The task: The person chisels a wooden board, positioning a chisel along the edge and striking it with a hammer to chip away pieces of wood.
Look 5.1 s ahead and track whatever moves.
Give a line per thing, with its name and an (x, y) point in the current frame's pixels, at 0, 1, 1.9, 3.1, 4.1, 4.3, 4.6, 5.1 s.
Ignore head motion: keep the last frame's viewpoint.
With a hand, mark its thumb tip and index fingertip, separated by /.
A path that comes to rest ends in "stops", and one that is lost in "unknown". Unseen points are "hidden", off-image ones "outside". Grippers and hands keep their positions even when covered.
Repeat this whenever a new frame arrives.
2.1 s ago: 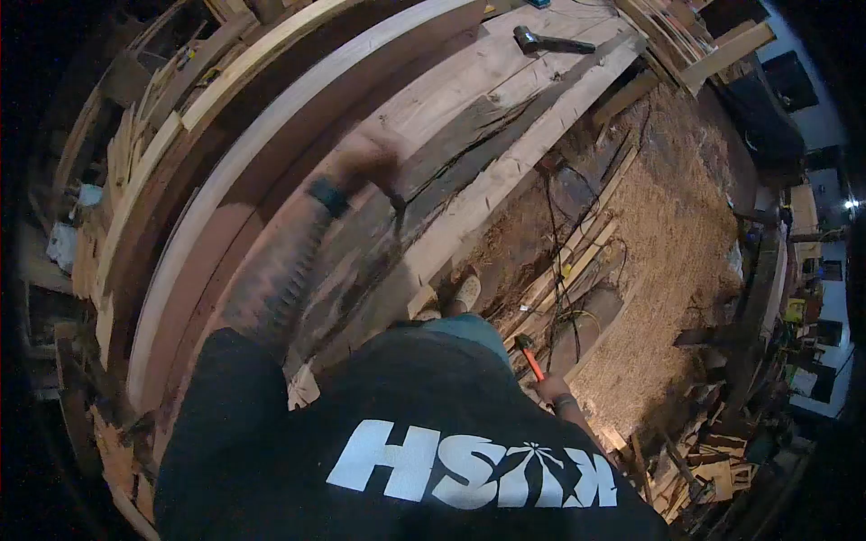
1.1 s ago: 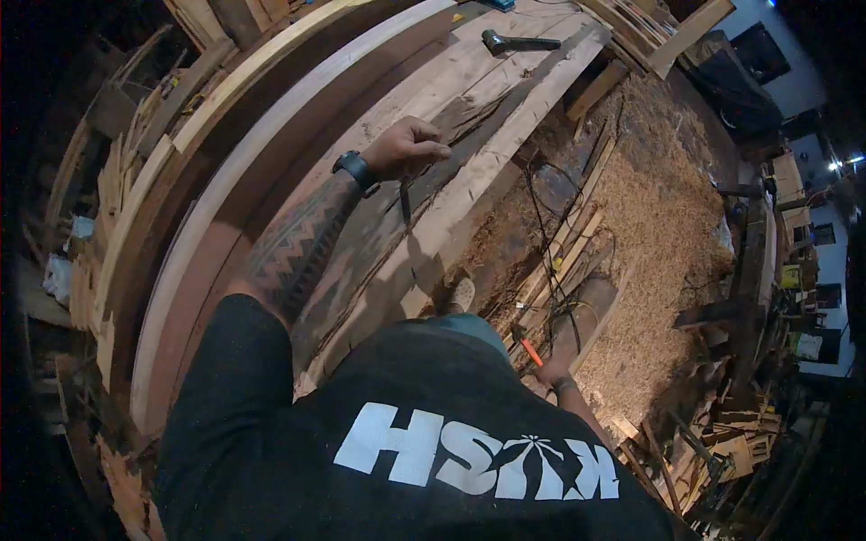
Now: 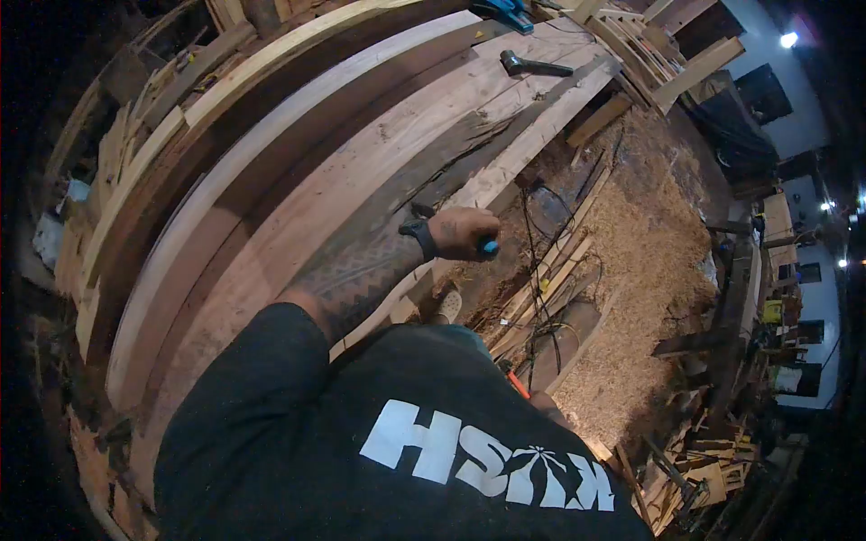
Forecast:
claw hammer with orange and black handle: (518, 385) (582, 309) (540, 292) (654, 324) (549, 288) (704, 380) (507, 289) (478, 265)
chisel with blue and black handle: (465, 235) (458, 215) (457, 216) (447, 212) stops
left hand: (490, 254)/(490, 236) (482, 226)/(472, 218) (477, 228)/(470, 218) (476, 225)/(460, 217) (477, 224)/(463, 215) (472, 223)/(455, 216) (466, 217)/(458, 211) (458, 218)/(449, 214)
right hand: (514, 399)/(527, 404) (557, 321)/(557, 313) (519, 300)/(524, 295) (646, 328)/(623, 313) (536, 297)/(530, 302) (692, 405)/(667, 343) (487, 315)/(495, 315) (512, 287)/(515, 288)

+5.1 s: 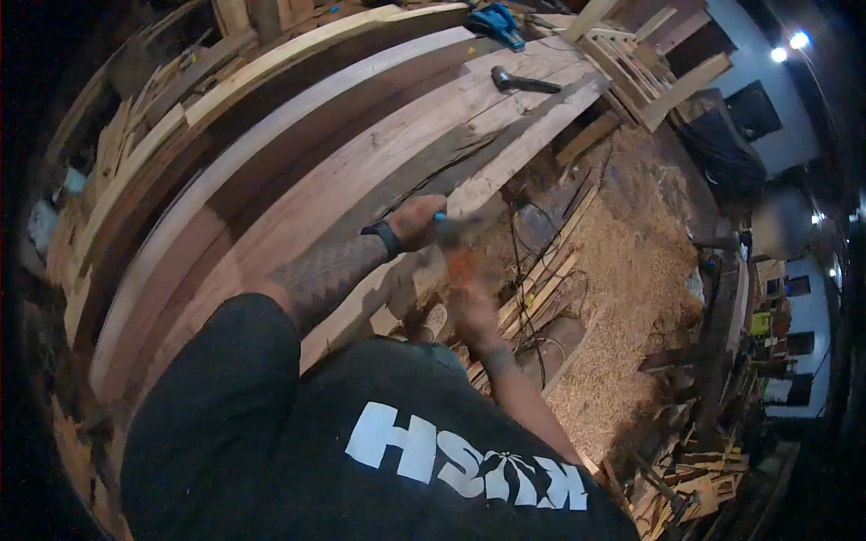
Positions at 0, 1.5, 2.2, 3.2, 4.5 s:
claw hammer with orange and black handle: (460, 268) (489, 416) (492, 384) (486, 403) (489, 388)
left hand: (442, 222)/(433, 219) (478, 253)/(464, 240) (483, 273)/(475, 267) (489, 278)/(486, 259) (455, 281)/(456, 277)
right hand: (492, 289)/(497, 291) (483, 407)/(482, 418) (490, 392)/(492, 403) (478, 415)/(481, 419) (486, 403)/(490, 411)

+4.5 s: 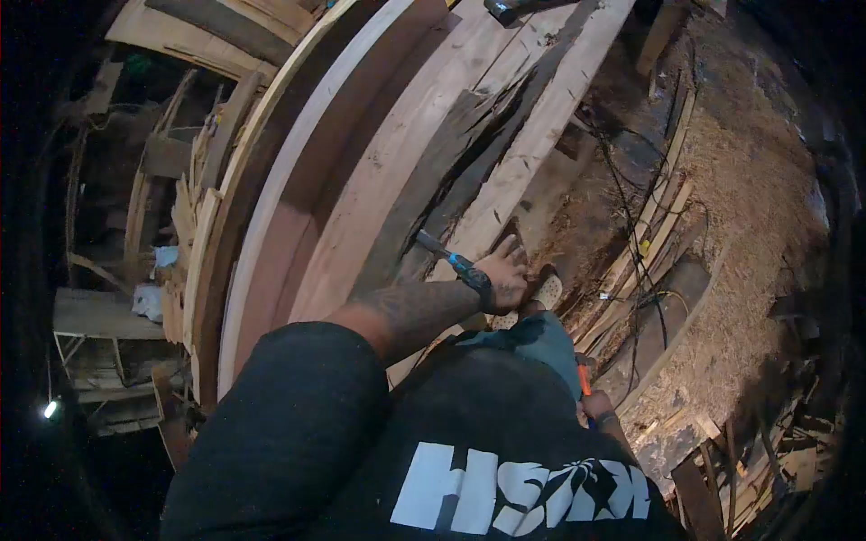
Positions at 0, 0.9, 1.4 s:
claw hammer with orange and black handle: (585, 380) (618, 330) (571, 417)
chisel with blue and black handle: (448, 256) (448, 256) (404, 275)
left hand: (512, 293)/(515, 285) (503, 286)/(478, 277) (398, 348)/(393, 341)
right hand: (579, 398)/(584, 405) (612, 351)/(618, 355) (566, 436)/(578, 435)

